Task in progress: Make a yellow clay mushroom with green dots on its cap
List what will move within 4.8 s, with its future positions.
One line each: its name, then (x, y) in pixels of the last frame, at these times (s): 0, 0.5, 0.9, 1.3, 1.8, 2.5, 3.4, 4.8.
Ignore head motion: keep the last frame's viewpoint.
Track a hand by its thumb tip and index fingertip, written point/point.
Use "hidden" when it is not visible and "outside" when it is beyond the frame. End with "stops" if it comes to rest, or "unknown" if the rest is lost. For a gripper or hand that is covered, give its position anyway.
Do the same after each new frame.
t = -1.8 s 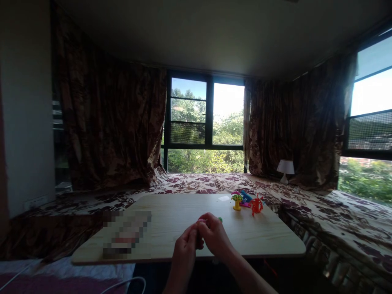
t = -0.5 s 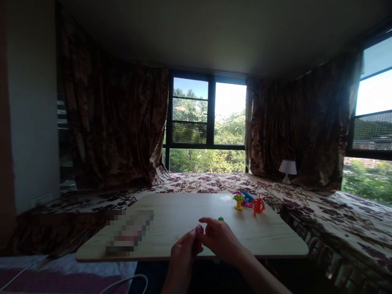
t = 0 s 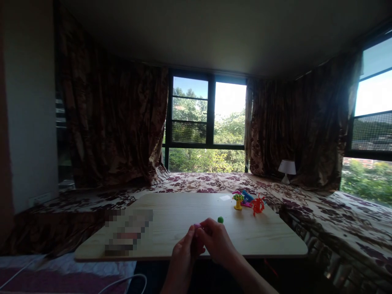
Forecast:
left hand: (197, 229)/(201, 229) (201, 228)/(205, 242) (202, 230)/(205, 232) (201, 228)/(205, 230) (199, 225)/(203, 221) (198, 229)/(200, 223) (204, 229)/(206, 220) (201, 228)/(198, 222)
right hand: (200, 227)/(198, 231) (203, 233)/(203, 235) (204, 233)/(200, 230) (203, 226)/(202, 227) (204, 223)/(202, 219) (203, 225)/(204, 228) (205, 223)/(206, 231) (202, 226)/(203, 231)

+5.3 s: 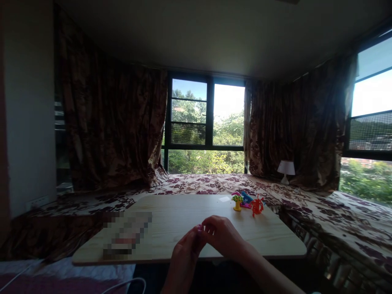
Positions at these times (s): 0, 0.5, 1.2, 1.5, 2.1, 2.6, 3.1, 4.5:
left hand: (197, 230)/(201, 226) (196, 232)/(198, 226) (197, 235)/(202, 234) (199, 233)/(202, 229) (197, 232)/(198, 230) (196, 232)/(202, 236) (199, 233)/(203, 233) (202, 235)/(205, 242)
right hand: (203, 232)/(201, 231) (201, 231)/(198, 232) (202, 237)/(201, 239) (202, 241)/(197, 234) (200, 236)/(197, 235) (201, 234)/(200, 239) (202, 233)/(202, 235) (206, 243)/(203, 240)

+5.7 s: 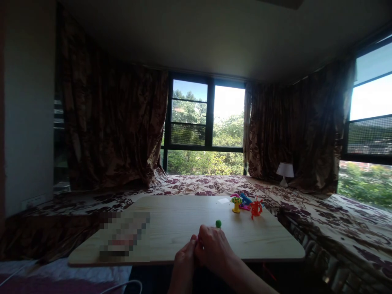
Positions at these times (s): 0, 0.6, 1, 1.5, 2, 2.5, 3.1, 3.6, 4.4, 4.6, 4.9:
left hand: (200, 237)/(202, 242) (199, 233)/(205, 240) (196, 232)/(198, 231) (197, 230)/(201, 230) (199, 233)/(201, 235) (196, 233)/(198, 228) (196, 231)/(198, 226) (201, 235)/(201, 229) (202, 233)/(205, 237) stops
right hand: (203, 239)/(202, 240) (202, 239)/(200, 236) (199, 245)/(195, 238) (200, 235)/(196, 227) (201, 238)/(199, 239) (202, 233)/(200, 233) (200, 225)/(201, 231) (204, 227)/(205, 243) (208, 221)/(205, 242) (207, 223)/(206, 239) (204, 236)/(201, 240)

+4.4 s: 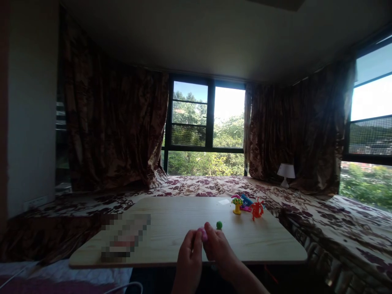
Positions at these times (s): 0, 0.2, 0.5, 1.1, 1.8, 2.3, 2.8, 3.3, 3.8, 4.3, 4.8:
pink clay lump: (204, 235) (202, 235) (200, 236) (202, 234) (202, 238) (200, 233) (201, 233) (198, 237) (199, 241) (206, 239) (202, 239)
left hand: (203, 235)/(205, 239) (202, 234)/(205, 237) (201, 233)/(204, 236) (204, 234)/(207, 245) (203, 237)/(204, 232) (200, 234)/(203, 230) (200, 235)/(202, 228) (198, 233)/(203, 236) (199, 236)/(203, 242) (206, 236)/(210, 239) (203, 236)/(205, 248)
right hand: (208, 222)/(206, 244) (207, 225)/(206, 241) (204, 238)/(201, 242) (206, 230)/(206, 235) (205, 234)/(203, 237) (207, 232)/(202, 232) (204, 233)/(202, 237) (202, 238)/(201, 238) (203, 246)/(198, 243) (209, 240)/(207, 241) (207, 245)/(203, 242)

